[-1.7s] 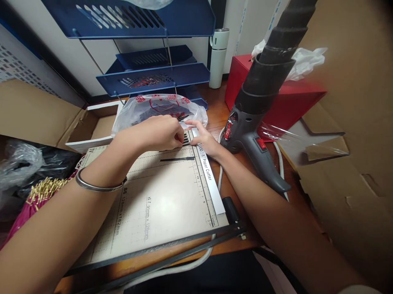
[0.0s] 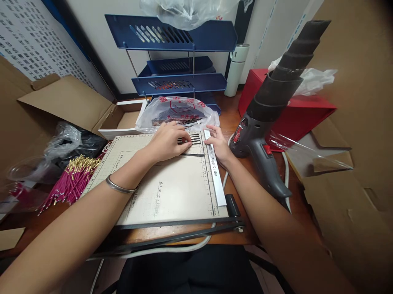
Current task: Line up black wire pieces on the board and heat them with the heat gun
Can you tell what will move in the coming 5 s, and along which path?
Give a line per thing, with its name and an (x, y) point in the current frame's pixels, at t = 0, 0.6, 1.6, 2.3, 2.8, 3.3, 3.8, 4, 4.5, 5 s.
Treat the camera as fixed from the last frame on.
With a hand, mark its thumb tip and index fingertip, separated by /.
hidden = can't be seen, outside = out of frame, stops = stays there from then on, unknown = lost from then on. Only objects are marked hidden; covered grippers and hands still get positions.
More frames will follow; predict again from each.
black wire piece: (193, 154) (193, 154) (194, 149) stops
left hand: (191, 143)/(188, 146) (192, 152)/(188, 155) (191, 148)/(188, 150) (192, 147)/(189, 149) (193, 147)/(190, 149) stops

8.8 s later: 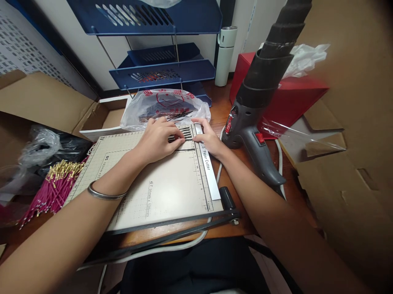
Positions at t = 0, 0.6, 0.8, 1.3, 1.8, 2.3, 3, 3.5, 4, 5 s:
left hand: (184, 139)/(181, 142) (184, 139)/(182, 142) (184, 139)/(181, 142) (186, 149)/(182, 151) (184, 144)/(180, 146) (184, 143)/(180, 146) (184, 142)/(180, 145) stops

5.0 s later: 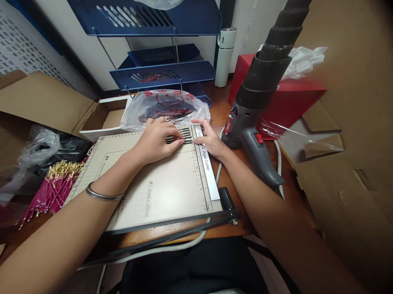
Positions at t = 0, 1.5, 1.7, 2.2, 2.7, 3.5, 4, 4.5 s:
dark gray heat gun: (252, 107) (252, 107) (252, 107) (252, 107) (252, 107) (252, 107) (252, 109) (268, 63)
left hand: (183, 140)/(181, 143) (183, 140)/(181, 142) (183, 140)/(181, 143) (181, 133)/(177, 137) (168, 122)/(166, 130) (157, 123)/(158, 128) (155, 124)/(155, 129) (147, 120)/(147, 131)
right hand: (194, 142)/(191, 122) (192, 140)/(191, 123) (193, 140)/(191, 123) (193, 134)/(194, 122) (223, 132)/(226, 118) (246, 128)/(240, 125) (260, 114)/(228, 113) (252, 51)/(219, 87)

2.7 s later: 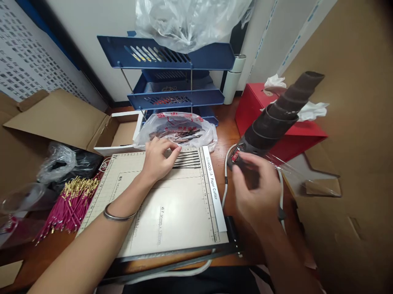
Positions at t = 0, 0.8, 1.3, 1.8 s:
dark gray heat gun: (257, 143) (257, 143) (259, 142) (283, 147)
left hand: (180, 147)/(177, 152) (169, 145)/(169, 149) (166, 145)/(166, 149) (159, 142)/(159, 152)
right hand: (233, 168)/(236, 155) (256, 174)/(250, 163) (266, 149)/(236, 141) (272, 141)/(238, 148)

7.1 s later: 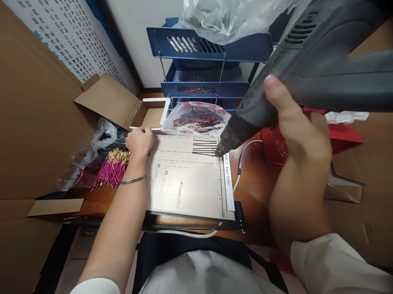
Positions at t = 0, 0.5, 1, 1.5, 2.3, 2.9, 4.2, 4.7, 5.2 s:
dark gray heat gun: (300, 70) (295, 74) (304, 71) (305, 68) (299, 73) (312, 68) (302, 76) stops
left hand: (146, 130)/(148, 134) (145, 129)/(148, 133) (146, 129)/(148, 132) (146, 129)/(148, 132) (149, 129)/(152, 136) (211, 165)/(203, 146) (211, 172)/(204, 154) (207, 168)/(202, 151) (209, 166)/(204, 149)

